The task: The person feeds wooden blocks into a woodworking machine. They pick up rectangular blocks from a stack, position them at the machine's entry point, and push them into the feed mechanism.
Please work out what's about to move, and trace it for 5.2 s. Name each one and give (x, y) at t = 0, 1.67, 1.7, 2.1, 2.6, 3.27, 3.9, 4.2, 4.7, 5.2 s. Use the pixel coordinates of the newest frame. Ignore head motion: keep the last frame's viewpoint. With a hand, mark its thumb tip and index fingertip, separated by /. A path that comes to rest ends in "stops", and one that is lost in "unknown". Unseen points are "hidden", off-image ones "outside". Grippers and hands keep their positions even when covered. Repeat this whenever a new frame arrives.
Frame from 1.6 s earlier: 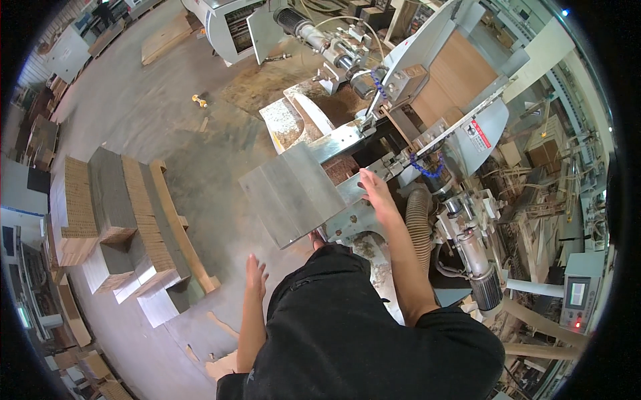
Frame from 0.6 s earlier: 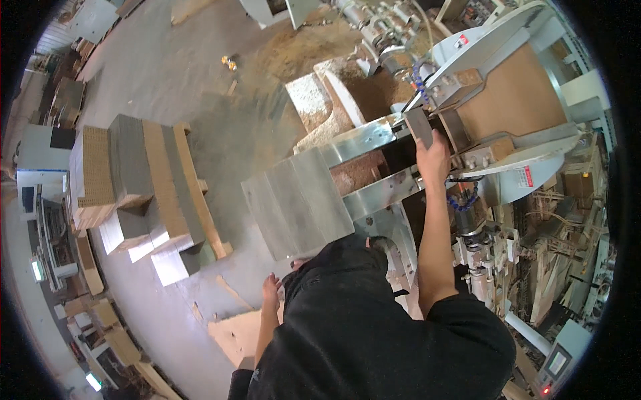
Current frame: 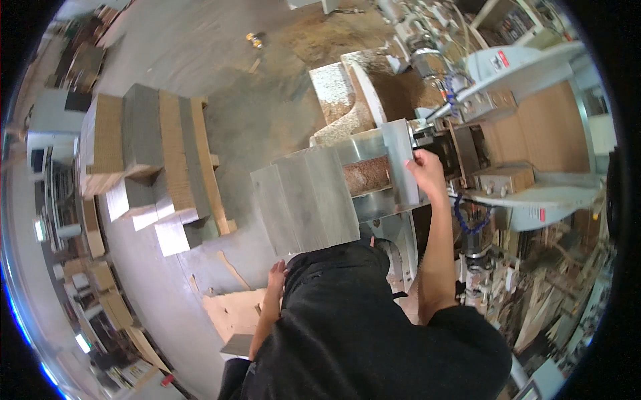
gray laminated wooden board: (401, 162) (275, 211) stops
gray laminated wooden board: hidden hidden hidden hidden hidden (428, 164) (320, 199) (309, 201) (303, 203) (303, 203)
left hand: (281, 260)/(282, 261) (284, 276)/(285, 276) (281, 273)/(283, 274) (285, 250)/(285, 246) (285, 259)/(287, 260) (293, 261)/(293, 259) (287, 253)/(291, 253) (294, 265)/(293, 261) (286, 257)/(288, 256) (286, 257)/(291, 258)
right hand: (407, 162)/(412, 163) (411, 151)/(420, 142) (410, 153)/(419, 142) (424, 162)/(442, 148) (420, 154)/(437, 139) (433, 157)/(438, 151) (334, 193)/(340, 180) (324, 199)/(329, 180) (335, 193)/(336, 176) (392, 156)/(399, 144)

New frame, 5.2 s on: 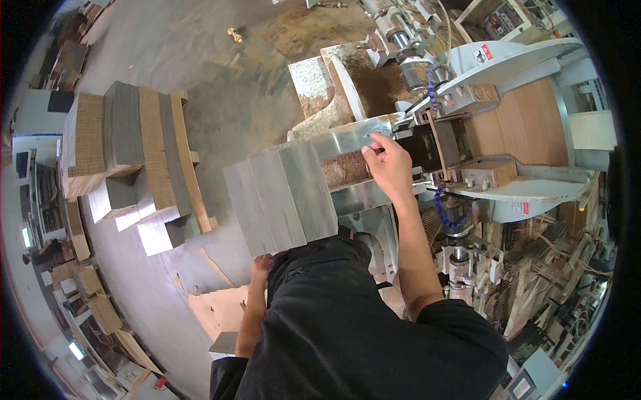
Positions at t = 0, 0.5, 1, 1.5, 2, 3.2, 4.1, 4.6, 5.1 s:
gray laminated wooden board: hidden hidden (420, 139) (369, 152) (322, 183) (312, 191) stops
left hand: (266, 255)/(271, 255) (265, 248)/(267, 249) (265, 250)/(266, 248) (257, 259)/(256, 255) (257, 262)/(256, 259) (244, 261)/(249, 256) (270, 306)/(265, 289) (284, 312)/(279, 296) (282, 327)/(279, 307)
right hand: (367, 150)/(375, 137) (365, 155)/(374, 140) (408, 139)/(428, 128) (386, 146)/(390, 139) (346, 169)/(353, 163) (357, 197)/(366, 190) (378, 155)/(383, 149) (400, 141)/(416, 130) (410, 145)/(419, 141)

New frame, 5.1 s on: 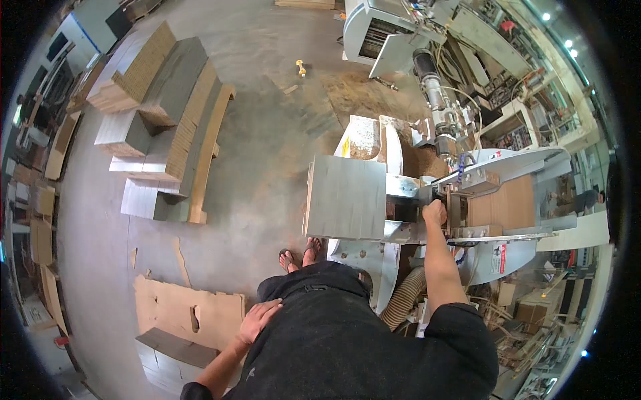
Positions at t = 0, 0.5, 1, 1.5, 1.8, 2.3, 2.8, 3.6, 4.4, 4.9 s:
gray laminated wooden board: (426, 205) (423, 182) (337, 186) (325, 194) stops
gray laminated wooden board: hidden hidden hidden hidden hidden hidden (433, 202) (409, 191) (352, 197) (350, 196)
left hand: (277, 326)/(280, 305) (282, 325)/(291, 304) (285, 327)/(296, 306) (285, 323)/(293, 301) (285, 322)/(292, 301) (281, 316)/(288, 297) (288, 315)/(296, 295) (287, 315)/(297, 295) (282, 319)/(289, 297) (282, 320)/(291, 299)
right hand: (426, 207)/(432, 207) (436, 179)/(436, 185) (352, 174)/(352, 171) (319, 193)/(341, 169) (314, 198)/(335, 174) (403, 185)/(417, 181) (429, 198)/(441, 195) (421, 193)/(419, 190) (366, 198)/(372, 188) (390, 198)/(392, 190)

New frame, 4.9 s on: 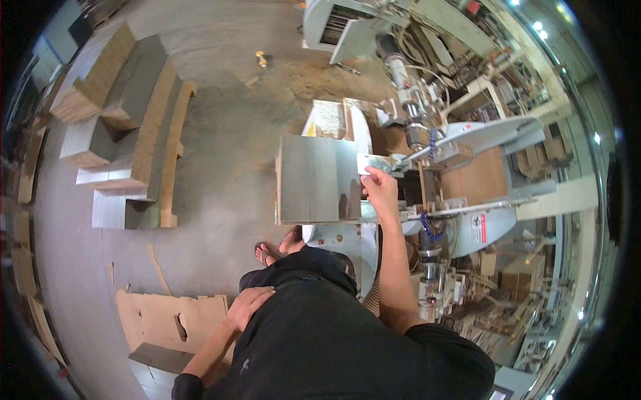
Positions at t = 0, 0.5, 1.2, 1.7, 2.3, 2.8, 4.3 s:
gray laminated wooden board: hidden hidden (415, 176) (392, 189) (356, 178) (350, 178) (349, 180)
right hand: (363, 178)/(365, 171) (394, 190)/(396, 187) (404, 176)/(411, 175) (398, 192)/(403, 193) (370, 176)/(366, 179) (367, 179)/(362, 175) (390, 194)/(396, 191)

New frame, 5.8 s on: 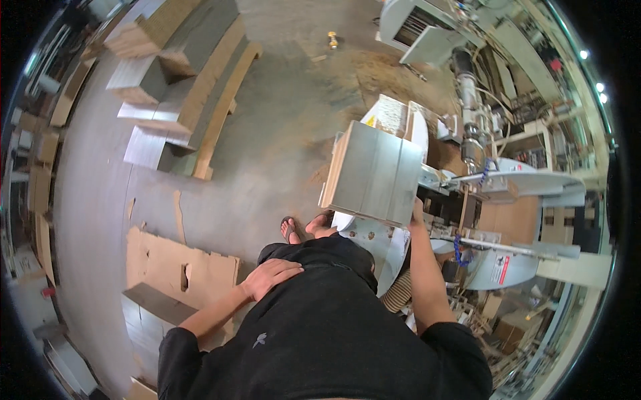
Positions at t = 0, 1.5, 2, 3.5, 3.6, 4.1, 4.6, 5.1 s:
gray laminated wooden board: hidden hidden hidden (419, 198) (398, 193) hidden hidden hidden
left hand: (288, 291)/(301, 269) (281, 284)/(295, 266) (280, 275)/(292, 261) (289, 278)/(300, 266) (286, 278)/(297, 267) (281, 282)/(292, 267) (277, 277)/(290, 264) (279, 277)/(291, 263)
right hand: (404, 194)/(399, 191) (400, 212)/(398, 211) (392, 216)/(392, 212) (422, 195)/(423, 193) (407, 192)/(405, 189) (384, 212)/(391, 205) (375, 228)/(396, 209) (381, 225)/(394, 214)

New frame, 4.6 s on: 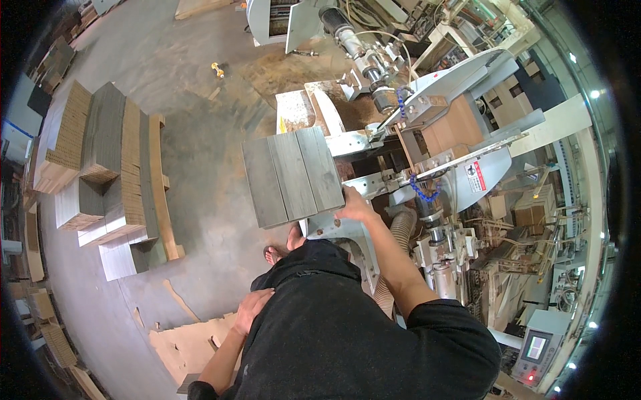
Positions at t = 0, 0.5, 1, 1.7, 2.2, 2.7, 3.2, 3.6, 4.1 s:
gray laminated wooden board: hidden hidden (397, 153) (368, 162) hidden hidden hidden hidden hidden
right hand: (335, 216)/(344, 187) (338, 210)/(345, 193) (352, 197)/(354, 184) (375, 162)/(380, 159) (337, 187)/(337, 179) (336, 214)/(344, 192) (336, 210)/(347, 196) stops

